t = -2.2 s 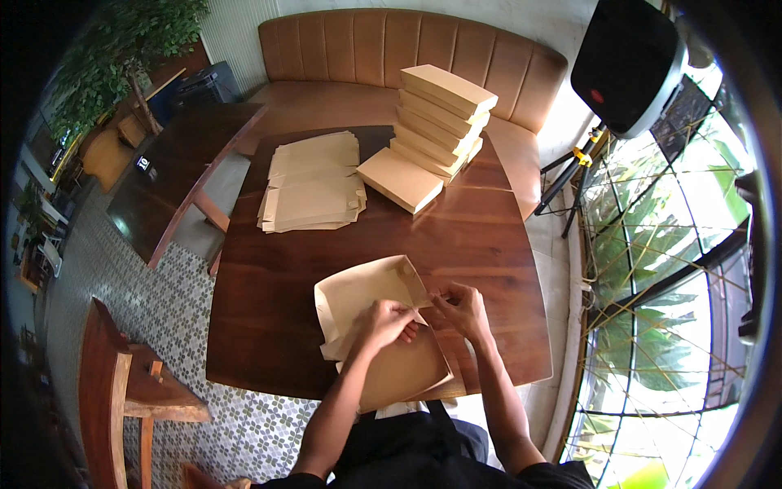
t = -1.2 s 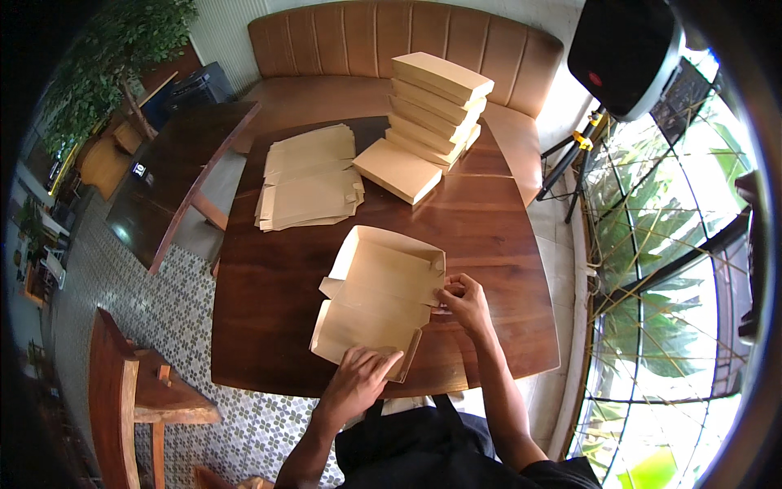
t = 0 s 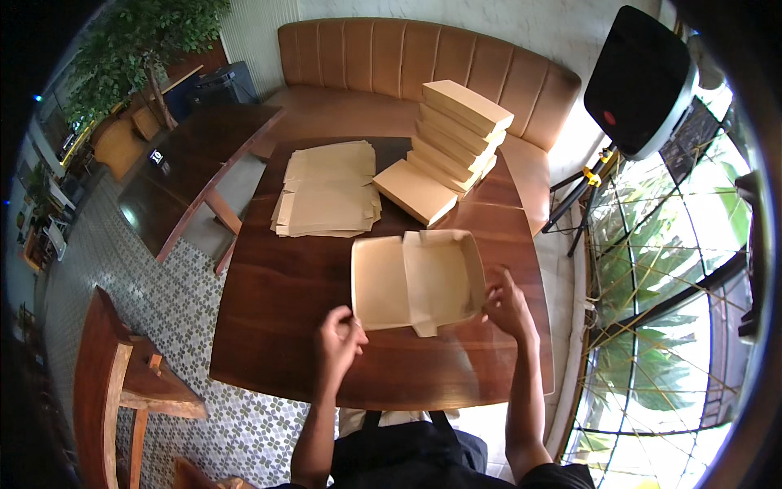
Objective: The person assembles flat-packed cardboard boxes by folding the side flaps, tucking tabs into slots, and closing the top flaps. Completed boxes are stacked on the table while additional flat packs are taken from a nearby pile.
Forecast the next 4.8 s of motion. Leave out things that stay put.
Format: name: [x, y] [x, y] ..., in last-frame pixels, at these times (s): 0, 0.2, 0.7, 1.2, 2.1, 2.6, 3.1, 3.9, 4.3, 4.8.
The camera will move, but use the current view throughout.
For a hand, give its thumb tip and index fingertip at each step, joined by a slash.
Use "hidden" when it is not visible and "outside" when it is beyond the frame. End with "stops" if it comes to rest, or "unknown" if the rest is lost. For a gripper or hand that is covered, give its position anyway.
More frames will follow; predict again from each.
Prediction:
open kraft cardboard box: [415, 281] [412, 276] [399, 290] [388, 298] [367, 311] [359, 320] [348, 332] [343, 340] stops
left hand: [364, 324]/[355, 320] [337, 298]/[321, 280] [353, 324]/[338, 302] [336, 338]/[329, 308] [414, 309]/[407, 316] [396, 308]/[394, 313] [400, 340]/[398, 339] stops
right hand: [480, 294]/[488, 276] [490, 323]/[490, 311] [465, 306]/[462, 296] [444, 294]/[445, 287] [410, 336]/[419, 334] [417, 337]/[419, 337] [417, 336]/[412, 339] [410, 341]/[404, 346] stops

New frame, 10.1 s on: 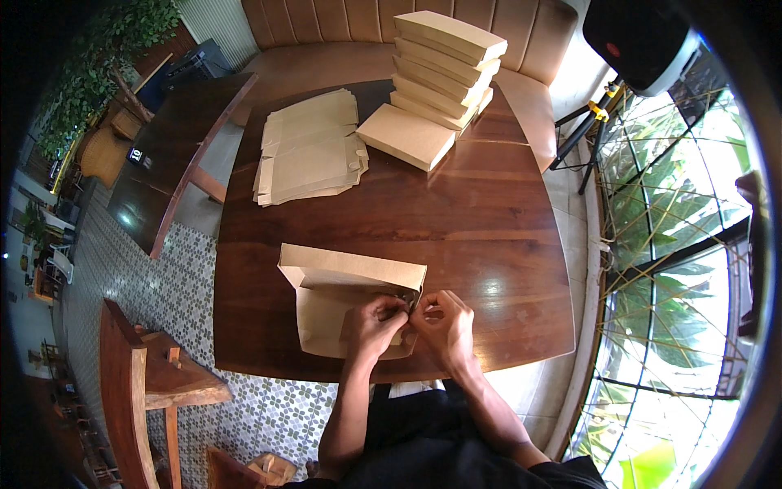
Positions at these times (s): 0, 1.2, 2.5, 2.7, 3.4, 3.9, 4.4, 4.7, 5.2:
open kraft cardboard box: [349, 300] [393, 290] [412, 266] [417, 273] [426, 264] [432, 266] [433, 272] stops
left hand: [404, 312]/[405, 307] [349, 308]/[350, 302] [363, 281]/[363, 283] [364, 291]/[361, 287] [377, 306]/[364, 291] [373, 307]/[374, 311] [366, 304]/[370, 304] [372, 302]/[373, 305] [377, 302]/[371, 305]
right hand: [418, 307]/[424, 305] [458, 278]/[469, 264] [362, 334]/[372, 322] [371, 320]/[378, 309] [379, 297]/[384, 292] stops

